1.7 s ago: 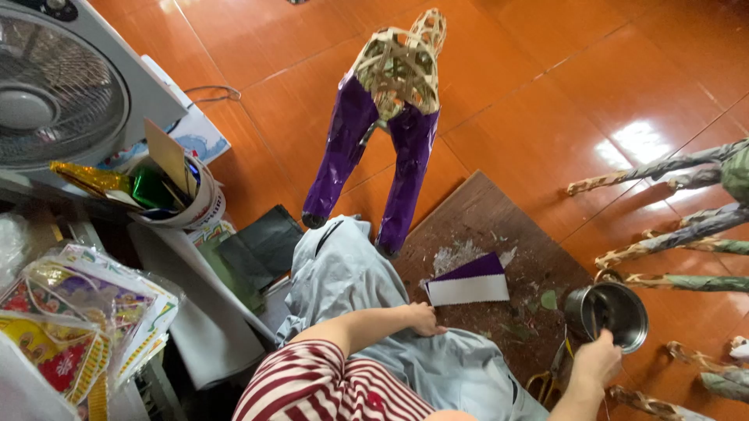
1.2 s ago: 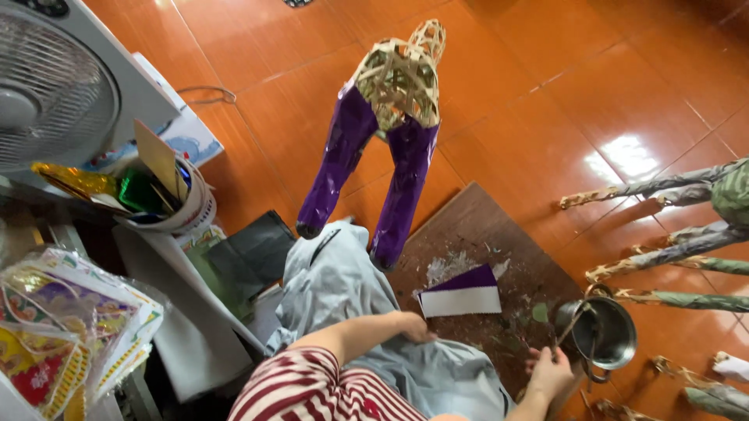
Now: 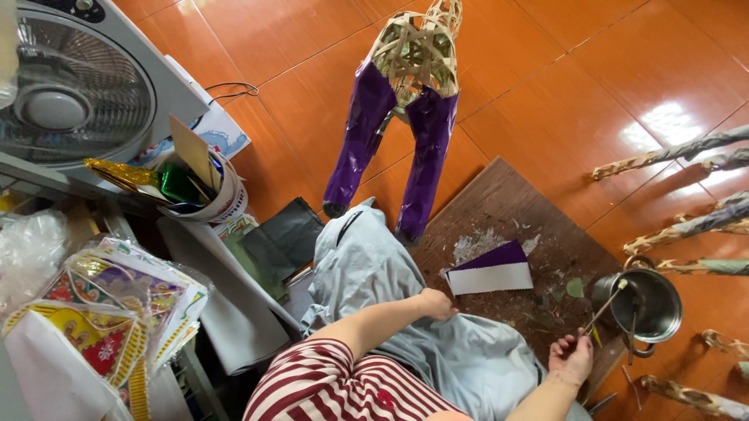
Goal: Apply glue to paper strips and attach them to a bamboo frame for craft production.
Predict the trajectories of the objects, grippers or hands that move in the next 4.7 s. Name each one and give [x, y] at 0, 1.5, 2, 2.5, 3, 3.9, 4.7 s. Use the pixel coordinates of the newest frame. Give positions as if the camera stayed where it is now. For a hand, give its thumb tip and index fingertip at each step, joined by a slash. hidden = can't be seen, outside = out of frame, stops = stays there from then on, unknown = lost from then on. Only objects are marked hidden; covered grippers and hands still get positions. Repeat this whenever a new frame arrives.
wooden glue brush: [603, 309] [603, 328] [604, 329] [604, 333] [603, 333] [616, 330] [621, 328]
purple paper strip with white back: [496, 255] [496, 255] [484, 258] [478, 274] [455, 259] [457, 257] [457, 263]
left hand: [458, 312]/[443, 313] [450, 292]/[451, 271] [450, 291]/[449, 284] [444, 286]/[450, 279] [437, 283]/[442, 279] [437, 280]/[442, 275] [431, 282]/[438, 273]
right hand: [589, 334]/[580, 327] [583, 350]/[574, 341] [581, 352]/[573, 341] [582, 353]/[574, 342] [580, 349]/[571, 340] [595, 346]/[601, 345] [608, 347]/[612, 339]

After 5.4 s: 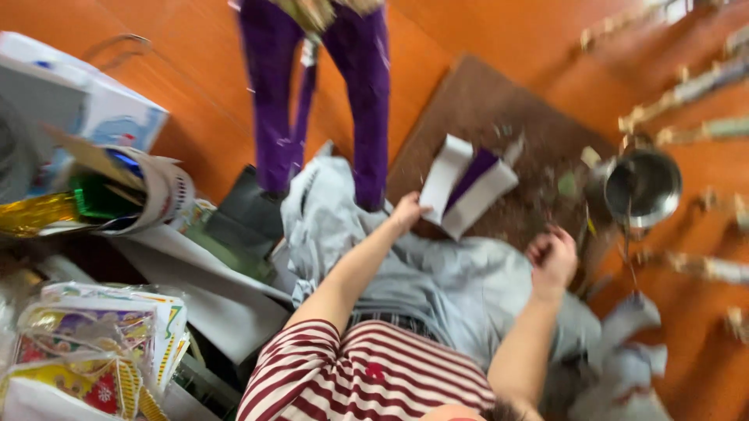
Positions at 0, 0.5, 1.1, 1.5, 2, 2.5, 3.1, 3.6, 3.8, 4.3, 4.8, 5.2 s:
wooden glue brush: [525, 182] [470, 165] [460, 225] [464, 232] [475, 150] [478, 159] [551, 180] [609, 198] [617, 195] stops
purple paper strip with white back: [445, 178] [450, 170] [455, 166] [451, 168] [457, 171] [457, 178] [450, 182] [445, 196] [454, 202] [470, 197] [450, 200] [369, 160]
left hand: [434, 207]/[432, 198] [436, 205]/[437, 192] [434, 194]/[439, 196] [432, 194]/[438, 197] [436, 199]/[445, 201] [435, 207]/[442, 207] [433, 203]/[443, 204] [438, 198]/[448, 196] [442, 192]/[453, 193] [462, 199]/[463, 175] [440, 199]/[440, 189] [324, 175]/[318, 167]
right hand: [550, 236]/[551, 224] [482, 198]/[481, 188] [468, 266]/[467, 254] [472, 271]/[471, 264] [471, 191]/[473, 174] [470, 197]/[473, 181] [478, 224]/[482, 211] [602, 213]/[598, 205] [527, 205]/[527, 195] [491, 204]/[494, 201] [458, 209]/[462, 194] [454, 160]/[452, 152]

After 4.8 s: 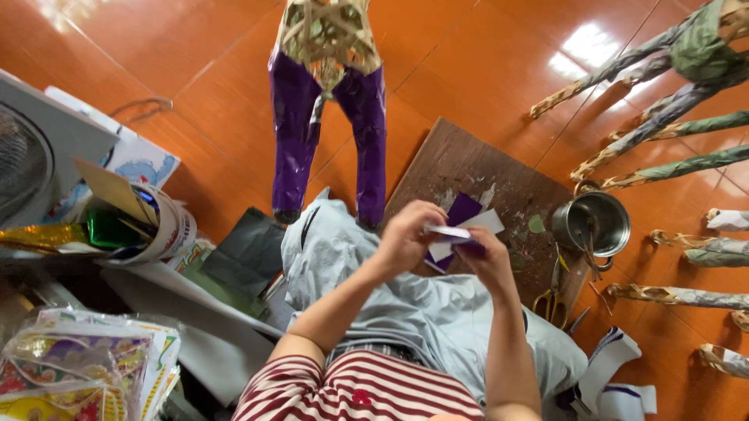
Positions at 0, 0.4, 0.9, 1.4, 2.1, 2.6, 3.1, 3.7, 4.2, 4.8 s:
purple paper strip with white back: [451, 234] [383, 197] [331, 87] [319, 79] [334, 78] [327, 80] [332, 88] [337, 91] stops
white paper strip with zigzag edges: [482, 223] [482, 223] [482, 223] [482, 223] [482, 223] [482, 223] [482, 223] [482, 223] [482, 223] [467, 237]
left hand: [441, 234]/[441, 225] [337, 213]/[333, 206] [273, 90]/[279, 97] [277, 84]/[284, 95] [263, 79]/[285, 69] [260, 74]/[308, 91] [270, 78]/[299, 87] [176, 74]/[162, 58] [407, 223]/[429, 214] [441, 264]/[445, 266]
right hand: [455, 247]/[458, 233] [451, 201]/[449, 194] [420, 76]/[412, 77] [407, 84]/[405, 91] [411, 84]/[397, 85] [392, 85]/[392, 61] [394, 95]/[389, 73] [444, 190]/[432, 188] [468, 246]/[461, 245] [449, 257]/[452, 253]

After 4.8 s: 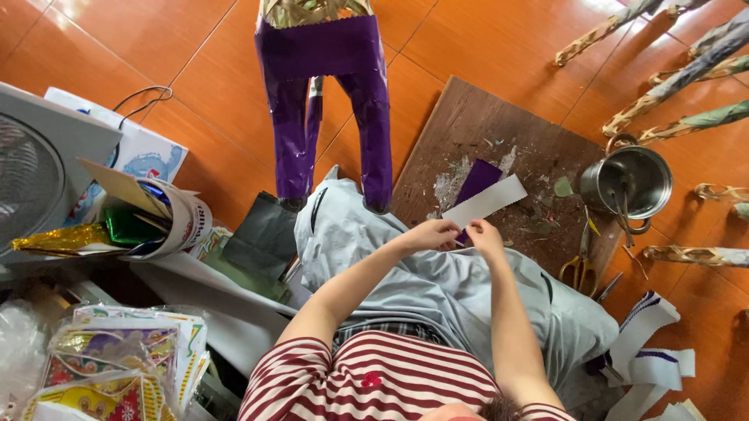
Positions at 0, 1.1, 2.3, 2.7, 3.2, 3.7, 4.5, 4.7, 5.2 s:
wooden glue brush: [624, 196] [624, 196] [626, 216] [632, 212] [624, 199] [481, 177] [456, 239] [477, 244] [482, 199]
purple paper strip with white back: [476, 185] [476, 185] [474, 198] [479, 199] [454, 188] [457, 187] [459, 185] [458, 183] [455, 192]
white paper strip with zigzag edges: [485, 202] [483, 199] [523, 210] stops
left hand: [457, 232]/[461, 234] [455, 205]/[467, 218] [467, 232]/[470, 225] [468, 230]/[476, 226] [441, 215]/[444, 209] [450, 210]/[450, 206] [446, 202]/[455, 204] [447, 202]/[454, 204] [444, 212]/[453, 213]
right hand: [466, 225]/[469, 220] [466, 222]/[471, 216] [614, 235]/[629, 234] [628, 232]/[627, 232] [627, 245]/[623, 236] [501, 205]/[493, 191] [471, 273]/[470, 263] [485, 278]/[483, 268] [500, 233]/[495, 214]

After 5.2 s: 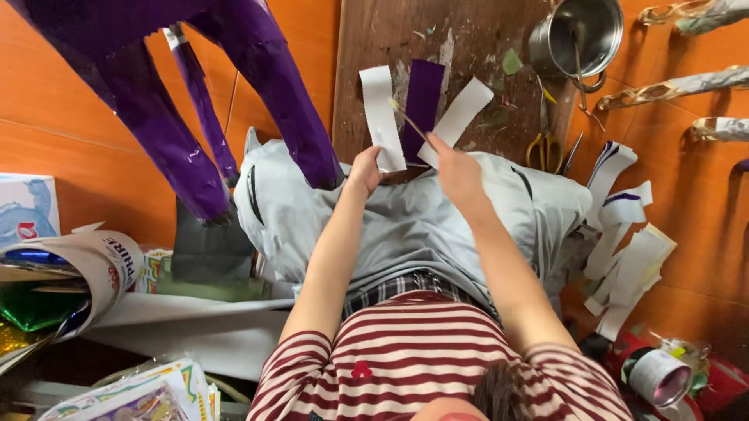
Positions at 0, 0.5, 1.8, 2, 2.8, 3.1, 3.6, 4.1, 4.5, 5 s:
wooden glue brush: [411, 123] [403, 93] [555, 54] stops
purple paper strip with white back: [382, 117] [386, 117] [385, 136] [404, 140] [399, 172] [323, 213] outside outside outside outside
left hand: [378, 145]/[388, 141] [381, 144]/[393, 141] [383, 144]/[394, 141] [392, 132]/[405, 126] [376, 182]/[372, 175] [295, 232]/[286, 226] outside outside outside outside
right hand: [442, 154]/[430, 134] [420, 127]/[412, 111] [526, 96]/[524, 94] [435, 164]/[446, 121] [455, 121]/[446, 121] [423, 88]/[414, 81] outside outside outside outside

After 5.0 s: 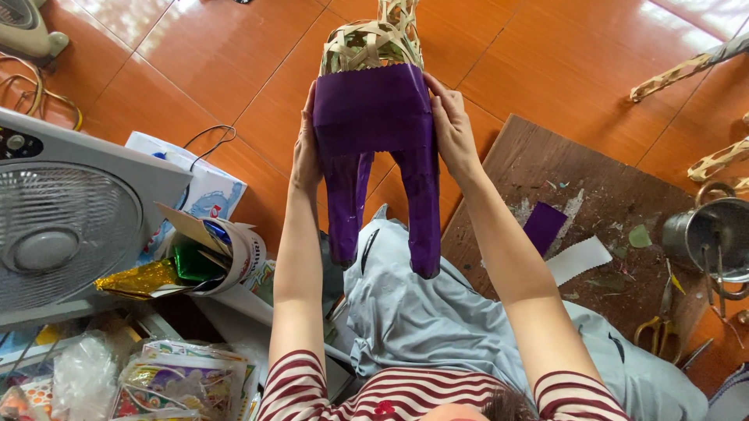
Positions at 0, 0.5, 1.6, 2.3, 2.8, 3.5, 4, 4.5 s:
bamboo animal frame with purple legs: [372, 115] [372, 115] [379, 110] [383, 100] [390, 102] [389, 147] [400, 157] [416, 161]
purple paper strip with white back: [370, 96] [372, 94] [366, 95] [373, 91] [373, 91] [438, 178] [463, 170] [484, 167]
left hand: [301, 110]/[318, 83] [309, 113]/[318, 85] [316, 115]/[319, 84] [348, 204]/[331, 170] [367, 205]/[353, 156] [397, 188]/[395, 173] [389, 175]/[392, 168] [393, 156]/[399, 155]
right hand: [431, 98]/[423, 76] [447, 101]/[434, 70] [447, 100]/[443, 66] [438, 209]/[421, 178] [425, 232]/[436, 170] [425, 190]/[432, 165] [438, 184]/[475, 157] [461, 173]/[480, 154]

